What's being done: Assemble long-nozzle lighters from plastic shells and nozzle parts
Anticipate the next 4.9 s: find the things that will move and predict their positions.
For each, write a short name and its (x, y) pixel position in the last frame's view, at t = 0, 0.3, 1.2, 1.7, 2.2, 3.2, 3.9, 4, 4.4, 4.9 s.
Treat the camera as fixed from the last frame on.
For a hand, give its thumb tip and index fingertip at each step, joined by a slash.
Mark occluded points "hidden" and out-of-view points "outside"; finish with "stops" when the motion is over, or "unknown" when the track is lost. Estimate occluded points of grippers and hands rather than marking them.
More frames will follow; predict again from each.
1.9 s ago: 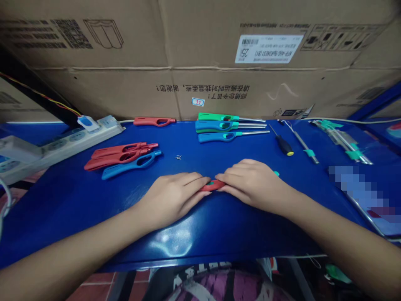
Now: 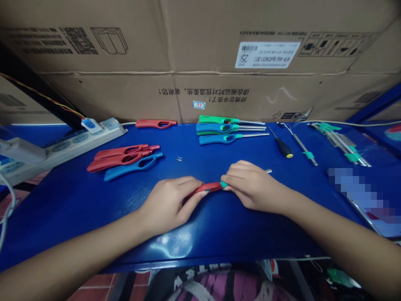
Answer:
red long-nozzle lighter: (214, 186) (215, 185) (222, 183) (222, 187) (224, 185) (233, 185) stops
black and yellow screwdriver: (282, 145) (282, 145) (290, 136) (208, 166) (216, 156) (228, 155) (230, 154) (229, 157) (224, 179) (244, 153)
left hand: (205, 193)/(206, 192) (208, 196)/(214, 179) (193, 192)/(198, 185) (199, 195)/(205, 185) (197, 193)/(207, 180) (207, 192)/(209, 184) (205, 190)/(208, 191) (206, 193)/(208, 195) (213, 217)/(216, 219) (214, 204)/(217, 171)
right hand: (226, 185)/(221, 185) (229, 182)/(228, 179) (285, 137)/(286, 138) (219, 169)/(210, 163) (231, 156)/(221, 154) (240, 132)/(233, 146) (243, 132)/(235, 146) (243, 138)/(234, 149) (233, 184)/(227, 153) (232, 164)/(255, 121)

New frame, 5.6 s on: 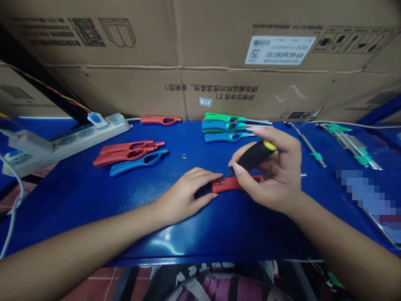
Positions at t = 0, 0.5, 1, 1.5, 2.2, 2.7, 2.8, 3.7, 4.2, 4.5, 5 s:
black and yellow screwdriver: (249, 158) (245, 161) (234, 155) (235, 155) (238, 157) (233, 157) (244, 160) (232, 153) (250, 161) (246, 161) (242, 159)
left hand: (217, 195)/(226, 178) (218, 195)/(225, 181) (220, 194)/(225, 179) (226, 197)/(233, 182) (227, 195)/(237, 183) (227, 196)/(233, 188) (227, 196)/(233, 188) (227, 196)/(236, 185) (228, 196)/(236, 184) (228, 196)/(233, 188) (228, 195)/(235, 185)
right hand: (233, 173)/(251, 132) (231, 175)/(245, 138) (228, 172)/(224, 132) (224, 163)/(222, 139) (236, 160)/(225, 138) (244, 157)/(222, 137) (233, 173)/(224, 149) (244, 151)/(221, 127) (233, 169)/(225, 146) (227, 171)/(223, 146) (250, 156)/(222, 139)

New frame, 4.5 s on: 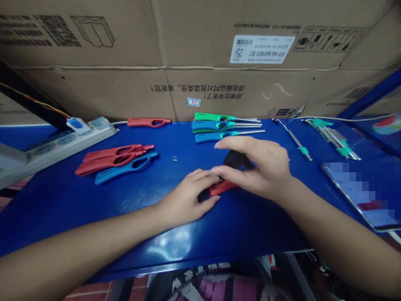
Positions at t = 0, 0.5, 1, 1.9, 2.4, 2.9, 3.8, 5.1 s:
red long-nozzle lighter: (228, 185) (235, 182) (225, 186) (223, 187) (225, 187) (239, 182) (223, 134) (223, 132)
black and yellow screwdriver: (232, 161) (228, 160) (238, 165) (220, 169) (220, 178) (247, 154) (287, 133) hidden
left hand: (220, 196)/(225, 187) (220, 195)/(227, 184) (220, 196)/(224, 189) (220, 196)/(224, 189) (220, 196)/(226, 188) (218, 196)/(225, 181) (205, 139)/(211, 133) (208, 139)/(209, 131)
right hand: (215, 172)/(208, 147) (235, 156)/(207, 140) (221, 178)/(212, 156) (228, 164)/(198, 151) (222, 177)/(200, 171) (252, 140)/(241, 126) (280, 140)/(278, 133) (257, 142)/(254, 134)

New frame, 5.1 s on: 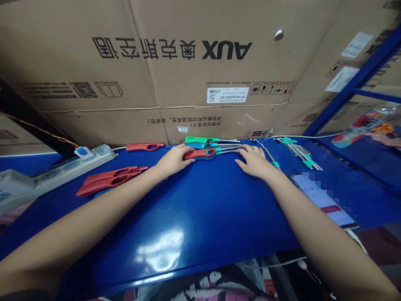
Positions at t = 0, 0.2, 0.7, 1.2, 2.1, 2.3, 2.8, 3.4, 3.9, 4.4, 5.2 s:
red plastic shell half: (145, 146) (145, 146) (145, 146) (148, 147) (189, 194) (195, 199) (191, 192) (193, 192) (202, 181) (205, 205) (200, 199)
red plastic shell half: (145, 148) (145, 148) (145, 148) (149, 148) (189, 196) (195, 201) (192, 193) (194, 194) (191, 194) (195, 188) (197, 185)
left hand: (195, 160)/(196, 153) (195, 158)/(195, 152) (194, 159)/(195, 151) (161, 150)/(159, 149) (200, 211)/(201, 212) (201, 217)/(202, 214) (190, 200)/(193, 186) (190, 201)/(195, 187) (191, 204)/(191, 177) (186, 194)/(189, 181) (184, 196)/(194, 194)
right hand: (237, 159)/(235, 153) (236, 160)/(233, 152) (231, 161)/(230, 146) (221, 167)/(215, 161) (209, 207)/(205, 203) (210, 207)/(211, 208) (215, 197)/(210, 193) (211, 196)/(212, 197) (220, 171)/(220, 175) (217, 196)/(227, 197) (215, 193)/(215, 192)

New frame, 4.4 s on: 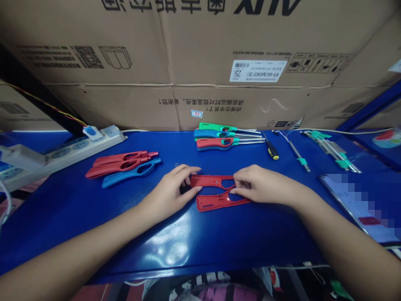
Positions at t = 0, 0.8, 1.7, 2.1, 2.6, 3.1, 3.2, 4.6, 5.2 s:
red plastic shell half: (222, 201) (219, 196) (213, 195) (213, 195) (213, 195) (213, 195) (213, 195) (211, 191) (209, 192)
metal nozzle with wires and green collar: (298, 155) (298, 155) (293, 137) (245, 158) (243, 166) (241, 179) (241, 184) (242, 184) (237, 188)
left hand: (199, 186)/(203, 172) (197, 188)/(208, 187) (200, 199)/(206, 193) (195, 202)/(195, 200) (200, 193)/(200, 178) (198, 188)/(204, 180) (198, 188)/(204, 181) (203, 194)/(208, 190) (202, 194)/(206, 191)
right hand: (233, 191)/(245, 193) (231, 188)/(231, 187) (290, 139)/(290, 136) (245, 163)/(244, 160) (240, 169)/(235, 166) (237, 181)/(235, 183) (238, 187)/(236, 188) (242, 185)/(239, 187) (240, 187)/(246, 194)

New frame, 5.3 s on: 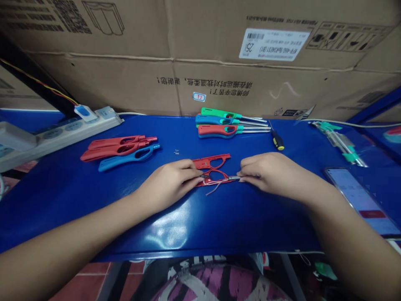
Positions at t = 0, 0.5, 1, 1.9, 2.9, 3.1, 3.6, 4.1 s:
metal nozzle with wires and green collar: (239, 177) (241, 177) (239, 176) (240, 176) (248, 176) (247, 175) (244, 177) (242, 176)
left hand: (202, 181)/(206, 179) (202, 181)/(206, 179) (203, 180)/(206, 178) (205, 189)/(203, 177) (208, 193)/(215, 186) (207, 193)/(209, 186) (204, 192)/(210, 185) (203, 194)/(217, 189)
right hand: (243, 177)/(248, 184) (232, 184)/(236, 180) (224, 179)/(228, 178) (226, 179)/(230, 180) (217, 179)/(219, 183) (224, 177)/(222, 180) (224, 184)/(226, 187) (227, 183)/(225, 188)

